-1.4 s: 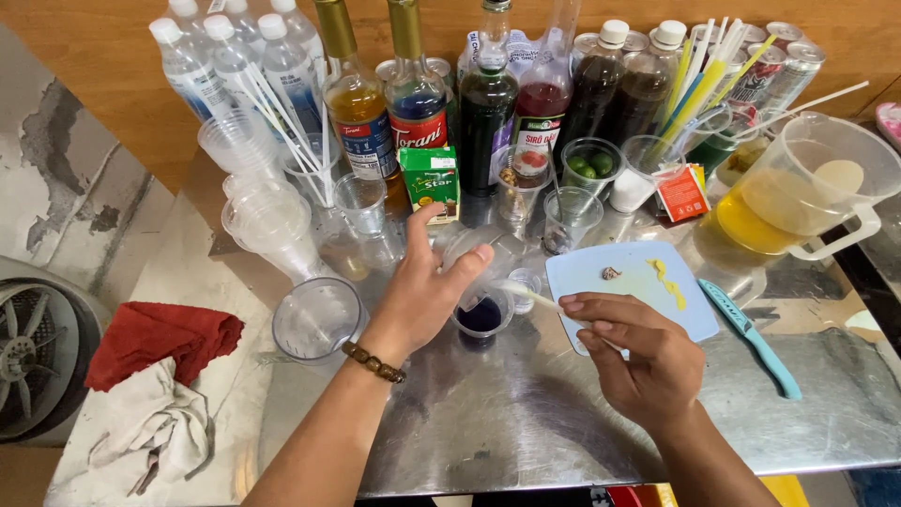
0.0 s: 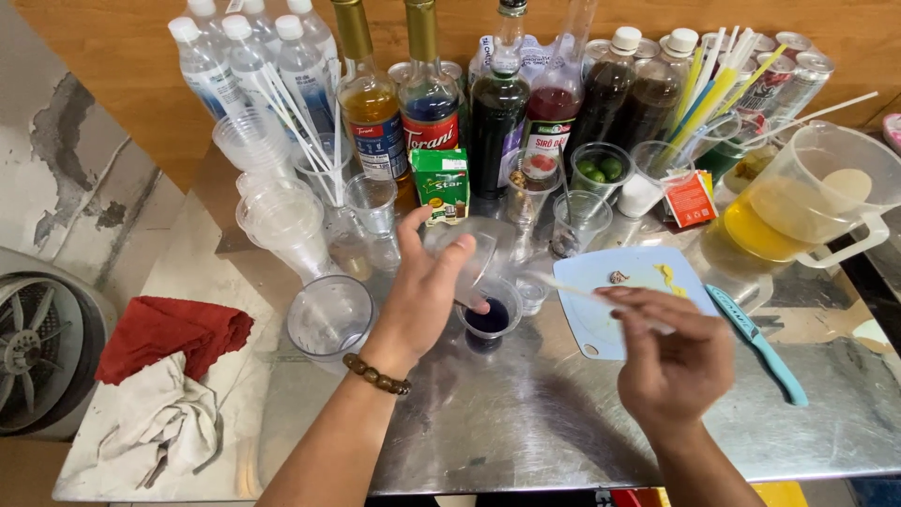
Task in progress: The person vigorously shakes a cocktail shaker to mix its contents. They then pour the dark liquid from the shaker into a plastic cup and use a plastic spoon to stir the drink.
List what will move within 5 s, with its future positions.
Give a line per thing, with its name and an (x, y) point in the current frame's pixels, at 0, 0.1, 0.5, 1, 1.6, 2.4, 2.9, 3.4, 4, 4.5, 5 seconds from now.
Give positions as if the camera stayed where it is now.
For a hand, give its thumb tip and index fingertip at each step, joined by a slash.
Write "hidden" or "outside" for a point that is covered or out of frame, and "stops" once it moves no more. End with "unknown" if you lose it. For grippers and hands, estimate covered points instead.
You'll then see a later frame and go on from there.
clear cocktail shaker strainer top: (474, 255) (473, 253) (473, 249) (467, 228) (279, 254) (341, 298) (345, 300) (376, 234) (389, 253) stops
clear cocktail shaker body: (332, 321) (332, 321) (332, 321) (332, 321) (332, 321) (330, 330) (338, 335) (372, 271) (383, 286) stops
small clear shaker cap: (531, 292) (531, 292) (531, 292) (531, 292) (531, 292) (531, 292) (531, 292) (531, 292) (554, 267) (358, 185) (372, 221)
white plastic spoon: (588, 294) (603, 289) (560, 307) (554, 282) (533, 289) (535, 293) (511, 308) (497, 307) stops
left hand: (466, 239)/(441, 214) (455, 232)/(439, 213) (462, 229)/(443, 207) (468, 231)/(424, 180) (249, 267)/(212, 201) (352, 356)/(296, 261) (370, 349)/(296, 270) (397, 276)/(332, 207) (411, 292)/(349, 223) stops
right hand: (628, 313)/(651, 315) (644, 299)/(663, 303) (598, 314)/(614, 309) (586, 300)/(602, 296) (565, 299)/(566, 299) (560, 300)/(577, 296) (532, 311)/(545, 302) (541, 306)/(546, 279) (553, 286)/(533, 250) (338, 213)/(343, 163) (356, 283)/(345, 192)

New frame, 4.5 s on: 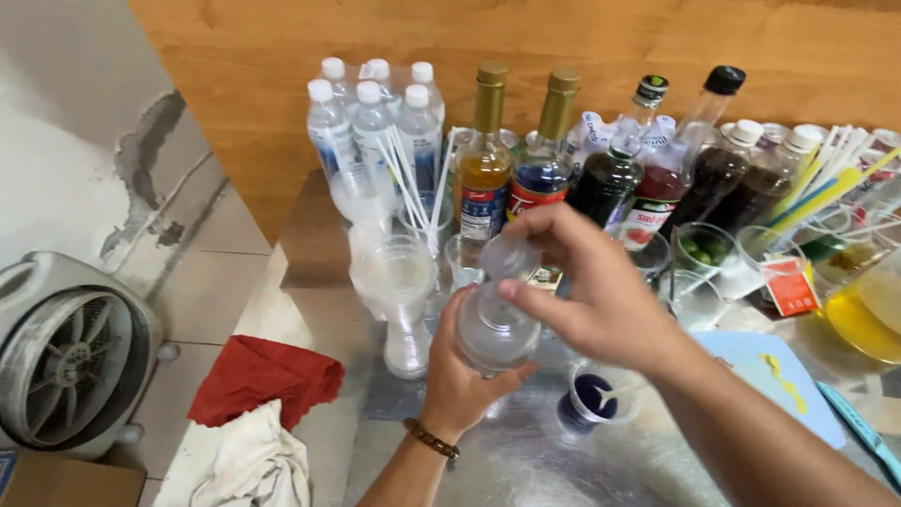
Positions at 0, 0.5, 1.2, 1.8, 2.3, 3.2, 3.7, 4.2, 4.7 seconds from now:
clear cocktail shaker strainer top: (498, 318) (500, 321) (569, 266) stops
clear cocktail shaker body: (496, 355) (491, 356) (550, 314) stops
small clear shaker cap: (510, 259) (505, 291) (579, 240) stops
white plastic spoon: (617, 393) (617, 393) (617, 393) (640, 396) (630, 385) (611, 364) (670, 349) (660, 358) (647, 366)
clear plastic cup of dark drink: (598, 394) (598, 394) (598, 394) (598, 394) (590, 383) (580, 377) (573, 366) (568, 364) (564, 371)
left hand: (534, 367)/(478, 288) (533, 369)/(473, 288) (534, 375)/(464, 295) (595, 441)/(578, 352) (597, 411)/(589, 347) (594, 398)/(578, 340) (592, 398)/(563, 333) (589, 396)/(557, 334) (590, 401)/(554, 338)
right hand: (503, 290)/(505, 240) (490, 355)/(497, 265) (560, 322)/(606, 214) (637, 408)/(646, 386) (624, 364)/(619, 366) (621, 387)/(615, 387) (702, 369)/(701, 363) (684, 384)/(678, 371) (672, 381)/(665, 371)

